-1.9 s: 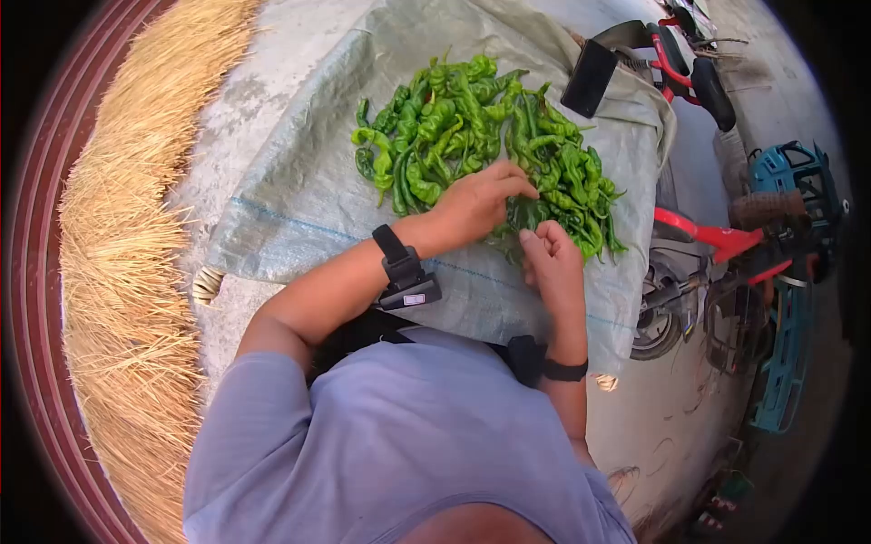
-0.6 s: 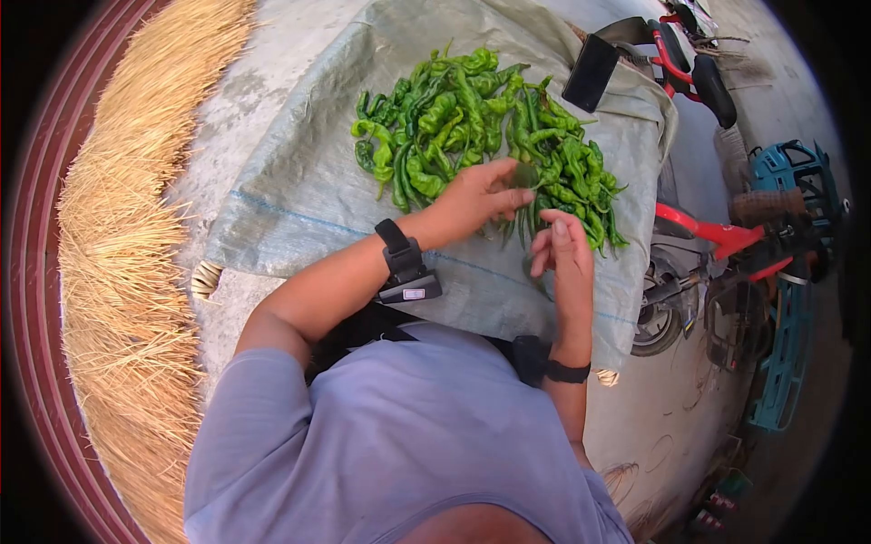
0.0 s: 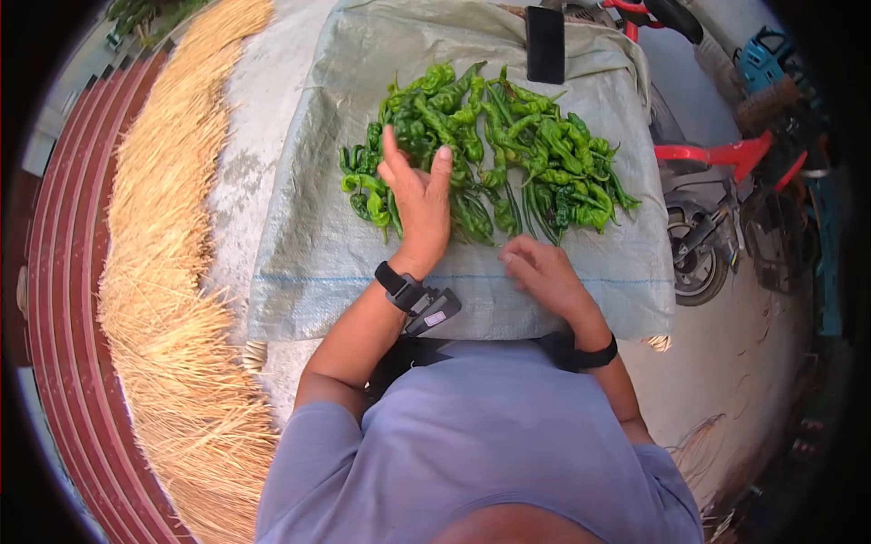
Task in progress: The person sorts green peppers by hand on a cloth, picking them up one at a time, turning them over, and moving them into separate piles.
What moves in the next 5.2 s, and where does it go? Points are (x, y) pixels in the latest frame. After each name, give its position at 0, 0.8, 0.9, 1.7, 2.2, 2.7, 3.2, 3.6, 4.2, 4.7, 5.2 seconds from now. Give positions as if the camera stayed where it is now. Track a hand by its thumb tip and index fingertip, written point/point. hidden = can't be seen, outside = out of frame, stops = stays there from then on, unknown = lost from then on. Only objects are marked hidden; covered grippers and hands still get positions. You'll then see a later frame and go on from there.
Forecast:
long thin dark green pepper: hidden hidden hidden hidden hidden hidden hidden hidden (506, 272) (508, 272) (507, 255)
wrinkled light green pepper: hidden hidden hidden (490, 198) (452, 216) hidden hidden hidden hidden hidden hidden
left hand: (448, 155)/(393, 129) (491, 181)/(497, 165) (515, 192)/(526, 167) (479, 215)/(509, 173) (533, 274)/(560, 248) (502, 210)/(521, 192) (505, 242)/(519, 217) (499, 256)/(503, 240) (516, 228)/(500, 230) (502, 196)/(485, 205) (506, 204)/(481, 179)
right hand: (507, 257)/(505, 260) (548, 269)/(546, 267) (546, 264)/(541, 259) (578, 257)/(581, 240) (563, 274)/(578, 264) (564, 260)/(566, 243) (521, 241)/(526, 212) (521, 236)/(528, 214) (510, 276)/(522, 243) (509, 280)/(524, 274) (510, 276)/(516, 272)

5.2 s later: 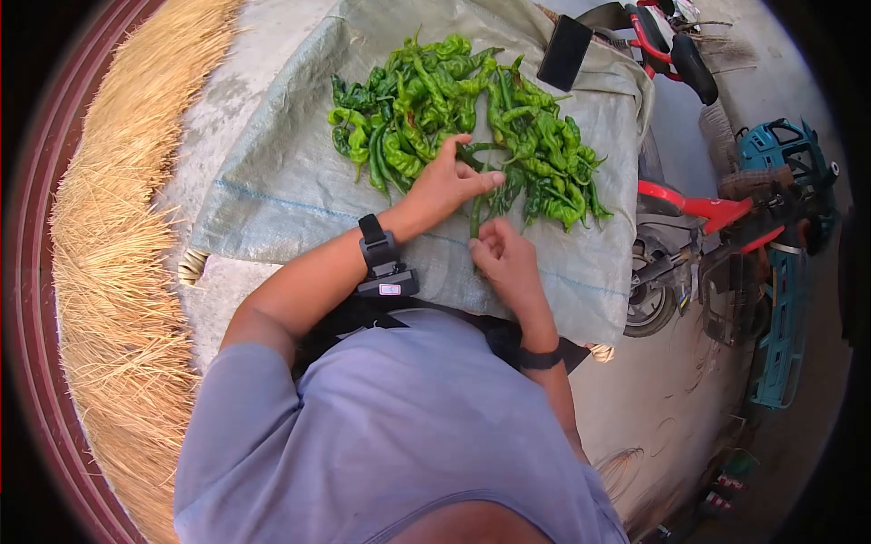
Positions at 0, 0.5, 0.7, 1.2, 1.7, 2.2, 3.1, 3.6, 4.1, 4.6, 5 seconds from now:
long thin dark green pepper: (475, 224) (525, 232) stops
left hand: (489, 172)/(470, 145) (482, 174)/(491, 161) (483, 174)/(483, 136) (491, 206)/(516, 198) (749, 168)/(757, 65) (673, 443)/(644, 438) (493, 157)/(489, 154) (489, 150)/(484, 140) (485, 192)/(499, 173) (493, 205)/(518, 196) (469, 128)/(485, 90)
right hand: (474, 244)/(480, 243) (512, 218)/(520, 215) (498, 221)/(510, 219) (521, 217)/(531, 209) (450, 202)/(448, 193) (419, 201)/(425, 190) (517, 227)/(518, 226) (516, 227)/(516, 226) (516, 222)/(517, 222) (504, 239)/(506, 244) (560, 226)/(565, 202)

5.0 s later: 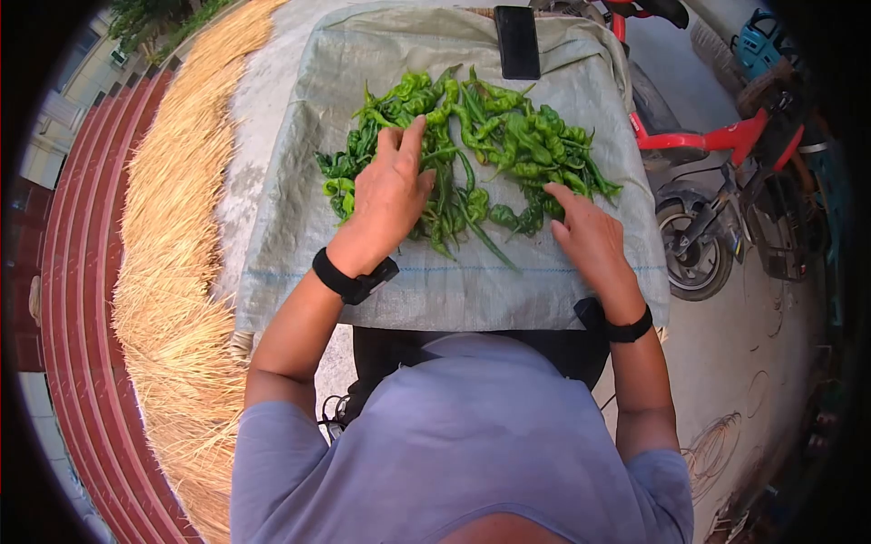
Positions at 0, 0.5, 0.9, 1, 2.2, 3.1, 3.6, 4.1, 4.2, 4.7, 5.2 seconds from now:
short stubby green pepper: (476, 205) (486, 208) (494, 210) (494, 206) (513, 218) hidden hidden hidden hidden hidden hidden
light green pepper with curved tail: hidden hidden hidden hidden hidden hidden (523, 235) (484, 196) stops
left hand: (427, 165)/(425, 125) (491, 226)/(506, 213) (481, 229)/(490, 196) (467, 215)/(472, 182) (519, 215)/(518, 204) (497, 231)/(508, 213) (489, 248)/(529, 212) (480, 259)/(501, 237) (488, 252)/(504, 232) (496, 264)/(512, 243) (529, 260)/(541, 234)
right hand: (560, 221)/(556, 196) (553, 223)/(544, 206) (548, 183)/(554, 157) (543, 191)/(549, 168) (526, 234)/(521, 226) (559, 236)/(556, 223) (571, 231)/(569, 213) (563, 209)/(554, 203) (568, 213)/(560, 206) (555, 205)/(568, 201) (556, 251)/(565, 247)

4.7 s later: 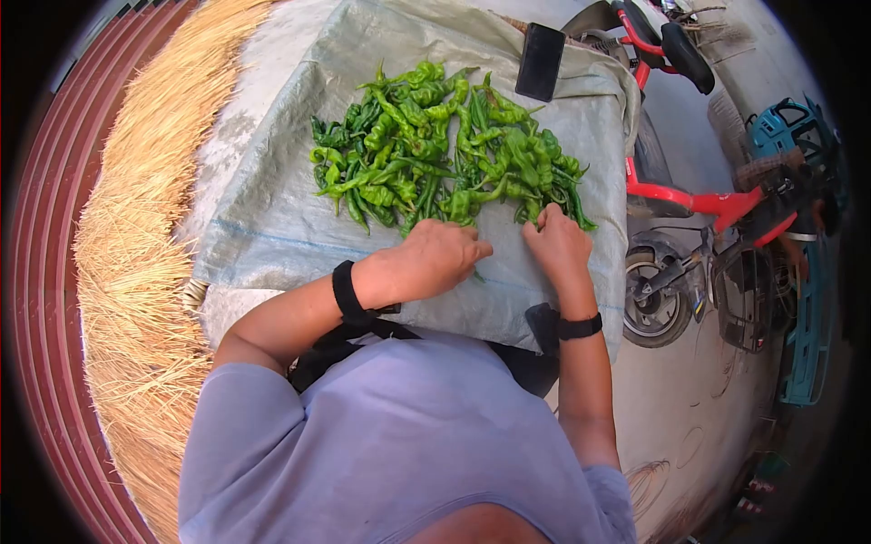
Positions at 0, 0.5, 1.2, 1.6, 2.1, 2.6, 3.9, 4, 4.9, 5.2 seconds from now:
small slender green pepper: hidden (501, 225) (511, 245) hidden hidden hidden hidden hidden hidden hidden
small crinkled dark green pepper: hidden (552, 234) (552, 234) (559, 235) (510, 245) hidden hidden hidden hidden hidden
long twisted light green pepper: hidden hidden hidden hidden hidden hidden hidden hidden (508, 88) (462, 86)
left hand: (463, 268)/(483, 252) (496, 272)/(513, 251) (481, 246)/(507, 204) (451, 209)/(477, 177) (487, 261)/(521, 217) (460, 169)/(462, 109) (494, 124)/(523, 97) (501, 125)/(531, 100) (471, 77)/(497, 67) (440, 69)/(474, 67)
right hand: (532, 226)/(546, 225) (525, 270)/(534, 269) (518, 277)/(523, 267) (541, 256)/(548, 235) (510, 256)/(511, 240) (521, 193)/(533, 164) (493, 200)/(489, 196) (493, 202)/(489, 197) (519, 191)/(517, 188) (519, 190)/(517, 187)

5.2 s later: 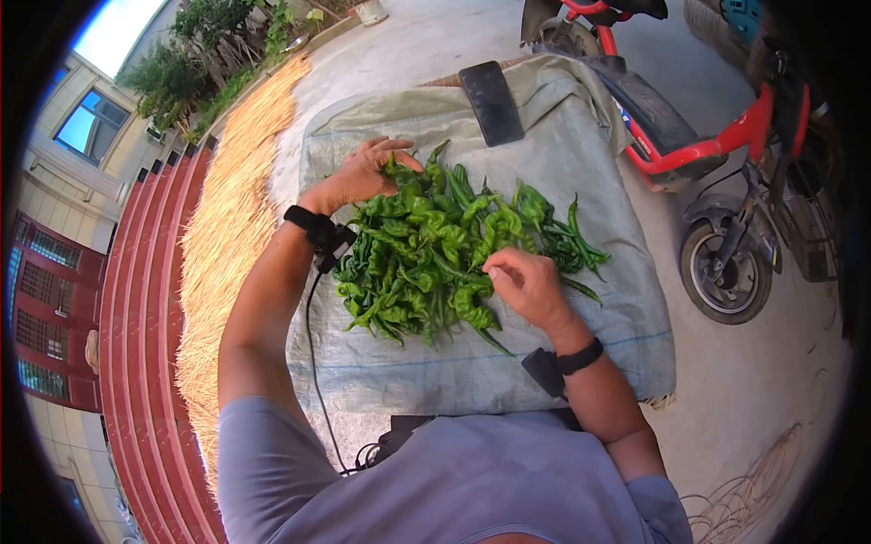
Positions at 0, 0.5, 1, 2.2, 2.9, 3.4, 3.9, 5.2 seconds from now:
plump light green pepper: hidden (453, 202) (483, 266) hidden hidden hidden hidden hidden
long light green pepper: hidden hidden hidden hidden hidden hidden (458, 223) (465, 179)
left hand: (385, 186)/(413, 168) (448, 169)/(455, 175) (493, 294)/(474, 268) (482, 220)/(487, 191) (483, 220)/(494, 203) (443, 198)/(439, 178) (422, 216)/(416, 206) (441, 245)/(439, 236)
right hand: (492, 271)/(492, 268) (491, 265)/(496, 241) (497, 256)/(494, 249) (508, 260)/(504, 256) (513, 255)/(506, 254) (512, 258)/(508, 258) (507, 261)/(507, 242) (495, 265)/(493, 253)

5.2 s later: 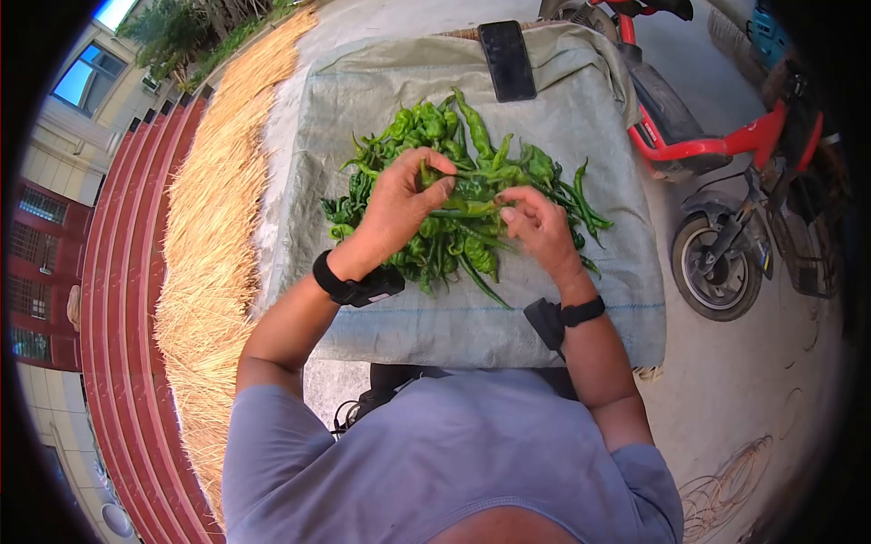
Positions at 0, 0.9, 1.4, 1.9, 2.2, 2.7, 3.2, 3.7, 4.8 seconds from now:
left hand: (451, 182)/(449, 173) (411, 120)/(386, 95) (462, 204)/(474, 185) (458, 192)/(481, 177) (466, 179)/(476, 154) (491, 178)/(497, 163) (529, 191)/(514, 177) (449, 145)/(426, 159) (466, 263)/(471, 240)
right hand: (503, 211)/(500, 200) (519, 191)/(513, 186) (536, 190)/(530, 186) (529, 196)/(521, 196) (563, 182)/(555, 178) (548, 184)/(551, 168) (538, 197)/(548, 176) (543, 190)/(541, 187) (506, 226)/(500, 220)

